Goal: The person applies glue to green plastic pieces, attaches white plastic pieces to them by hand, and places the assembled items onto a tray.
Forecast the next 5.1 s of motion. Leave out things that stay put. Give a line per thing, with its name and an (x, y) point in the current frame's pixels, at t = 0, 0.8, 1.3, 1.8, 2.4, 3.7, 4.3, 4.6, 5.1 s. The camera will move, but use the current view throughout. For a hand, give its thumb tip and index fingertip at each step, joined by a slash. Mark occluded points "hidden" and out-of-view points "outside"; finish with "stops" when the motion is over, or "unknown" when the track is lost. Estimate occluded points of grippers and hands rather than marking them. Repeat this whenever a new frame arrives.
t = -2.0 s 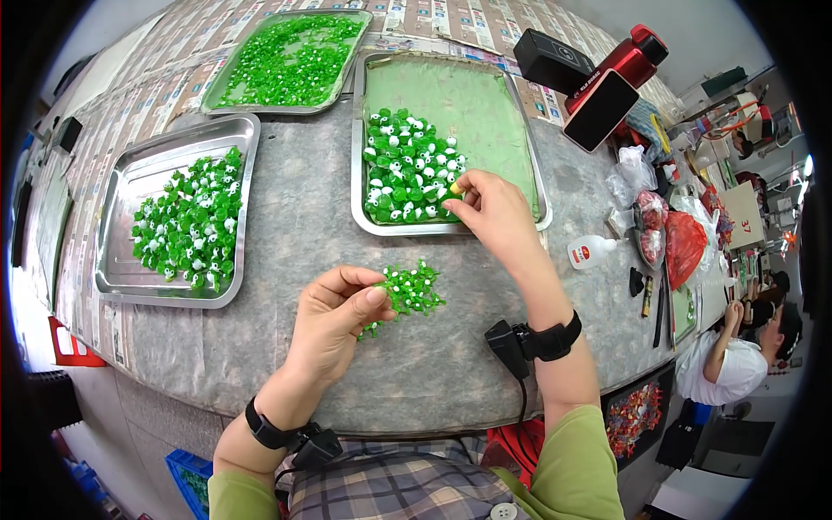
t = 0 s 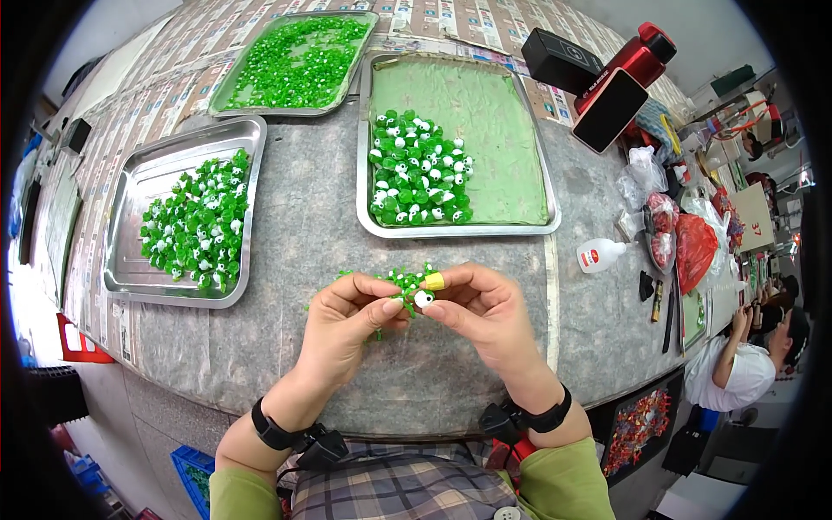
white plastic glue bottle: (599, 255) (599, 255) (599, 255) (599, 255) (599, 255) (600, 252) (556, 280) (528, 308) (518, 312)
small green plastic sprig: (403, 296) (409, 311) (243, 219) hidden hidden hidden hidden hidden hidden
white and green panda piece: (424, 299) (420, 308) (250, 212) hidden hidden hidden hidden hidden hidden
small green plastic sprig: hidden hidden hidden hidden (446, 301) (386, 269) (394, 290) (403, 296) (406, 297)
left hand: (391, 301)/(393, 291) (406, 319)/(401, 310) (249, 236)/(241, 221) (220, 212)/(226, 185) (270, 216)/(277, 185) (373, 273)/(388, 253) (383, 289)/(389, 282) (391, 294)/(397, 288) (394, 294)/(399, 292)
right hand: (434, 310)/(432, 285) (432, 313)/(419, 292) (466, 283)/(467, 243) (482, 263)/(482, 240) (459, 301)/(467, 292) (587, 256)/(598, 241) (549, 315)/(576, 257) (500, 342)/(550, 281) (482, 344)/(535, 286)

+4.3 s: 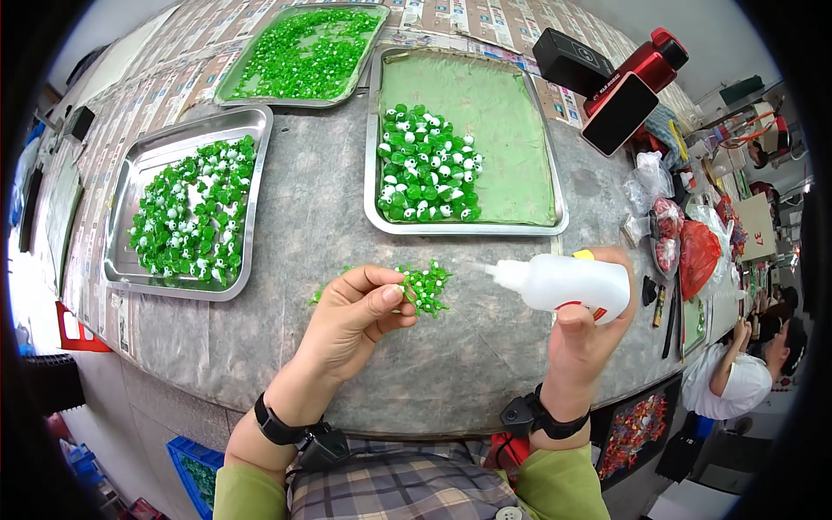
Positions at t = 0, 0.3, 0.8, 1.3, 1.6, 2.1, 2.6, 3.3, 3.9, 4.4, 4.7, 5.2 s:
white plastic glue bottle: (569, 285) (540, 312) (528, 315) (541, 309) (542, 311) (530, 313) (607, 244) (610, 258) stops
white and green panda piece: hidden hidden hidden hidden hidden hidden hidden hidden (465, 212) (472, 215) (444, 293) (435, 294)
right hand: (561, 319)/(587, 261) (510, 345)/(561, 285) (491, 347)/(546, 289) (513, 340)/(561, 284) (514, 337)/(561, 286) (506, 341)/(549, 290) (609, 259)/(615, 237) (621, 238)/(634, 226) (473, 220)/(484, 212) (474, 228)/(484, 213) (454, 305)/(443, 274) (446, 306)/(437, 279)

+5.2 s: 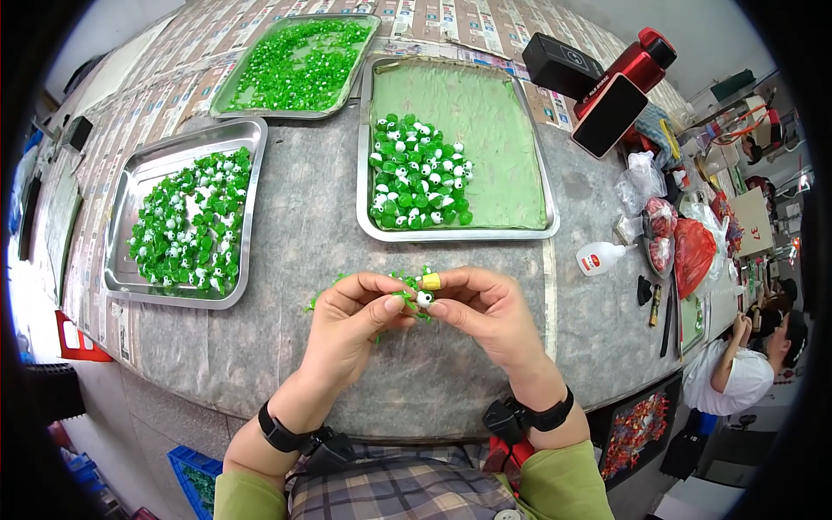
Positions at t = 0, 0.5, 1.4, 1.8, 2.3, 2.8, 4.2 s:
white plastic glue bottle: (599, 257) (599, 257) (599, 257) (599, 257) (599, 257) (599, 257) (563, 271)
small green plastic sprig: (406, 298) (404, 295) (412, 307) (417, 320) (263, 238) hidden hidden
white and green panda piece: (425, 299) (422, 298) (425, 306) (428, 316) (267, 230) hidden hidden
small green plastic sprig: hidden hidden hidden hidden hidden (436, 314) (396, 294)
left hand: (394, 298)/(399, 289) (390, 295)/(396, 286) (407, 311)/(405, 300) (412, 323)/(406, 313) (267, 253)/(280, 238) (399, 315)/(408, 290) (387, 293)/(392, 285)
right hand: (436, 311)/(427, 285) (433, 310)/(427, 286) (432, 316)/(430, 297) (437, 318)/(426, 297) (459, 292)/(461, 281) (448, 318)/(454, 310) (555, 298)/(580, 252)

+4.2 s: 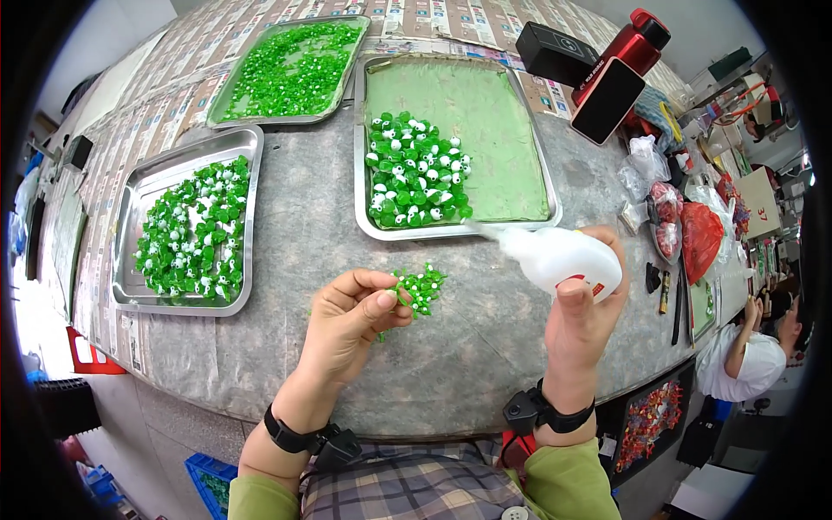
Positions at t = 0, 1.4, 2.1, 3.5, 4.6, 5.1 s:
white plastic glue bottle: (564, 260) (519, 300) (515, 305) (601, 250) stops
white and green panda piece: hidden hidden (463, 211) (475, 206) (431, 289) (420, 298)
right hand: (555, 289)/(580, 240) (495, 327)/(539, 275) (493, 330)/(530, 283) (475, 214)/(492, 205) (443, 297)/(438, 273) (431, 311)/(428, 289)

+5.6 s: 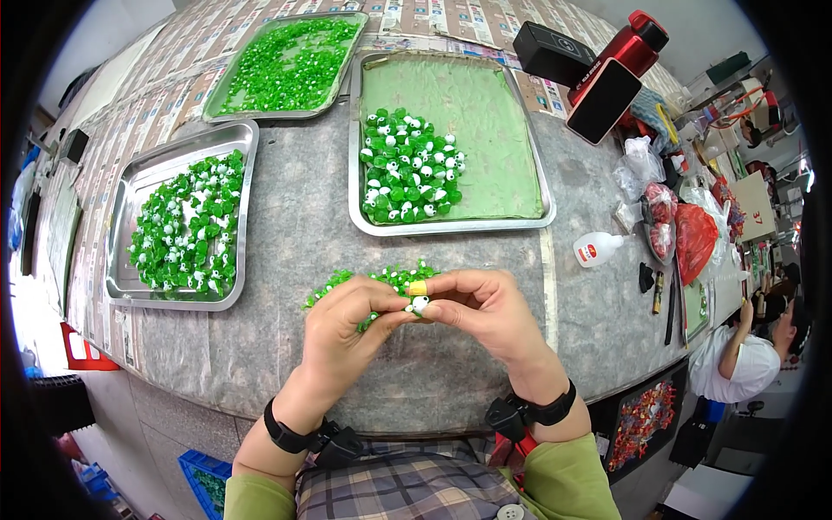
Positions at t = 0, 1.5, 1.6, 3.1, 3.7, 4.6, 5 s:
white plastic glue bottle: (595, 248) (595, 248) (595, 248) (563, 282) (519, 312) (534, 306) (519, 306)
small green plastic sprig: hidden (431, 305) (431, 303) (399, 296) (402, 297) (396, 291) (397, 290)
left hand: (407, 314)/(401, 304) (306, 257)/(329, 246) (314, 261)/(335, 248) (387, 295)/(392, 285) (389, 296)/(393, 288) (389, 295)/(389, 284) (389, 298)/(382, 282)
right hand: (431, 309)/(415, 287) (445, 305)/(447, 292) (447, 304)/(450, 292) (548, 315)/(579, 259) (486, 338)/(536, 289) (511, 331)/(551, 284) (498, 326)/(535, 286)

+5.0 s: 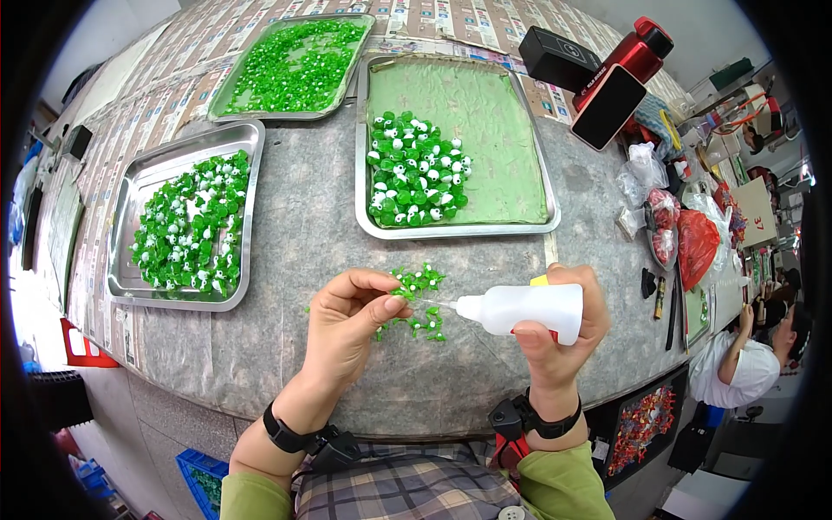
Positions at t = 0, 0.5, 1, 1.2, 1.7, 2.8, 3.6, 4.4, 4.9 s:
white plastic glue bottle: (525, 311) (615, 241) (601, 258) stops
white and green panda piece: hidden hidden hidden hidden (461, 256) (430, 299) (416, 291) hidden hidden
small green plastic sprig: hidden hidden hidden hidden hidden hidden hidden (437, 317) (393, 292)
left hand: (395, 302)/(388, 285) (392, 297)/(387, 284) (390, 295)/(389, 282) (386, 292)/(384, 279) (392, 300)/(393, 287) (409, 307)/(407, 294) (388, 297)/(383, 290) (424, 329)/(435, 303) (393, 299)/(390, 286)
right hand: (504, 330)/(540, 291) (611, 248)/(621, 223) (618, 238)/(641, 221) (500, 212)/(508, 195) (470, 263)/(466, 239) (441, 312)/(438, 288) (454, 293)/(441, 275) (442, 318)/(442, 306) (662, 256)/(667, 246)

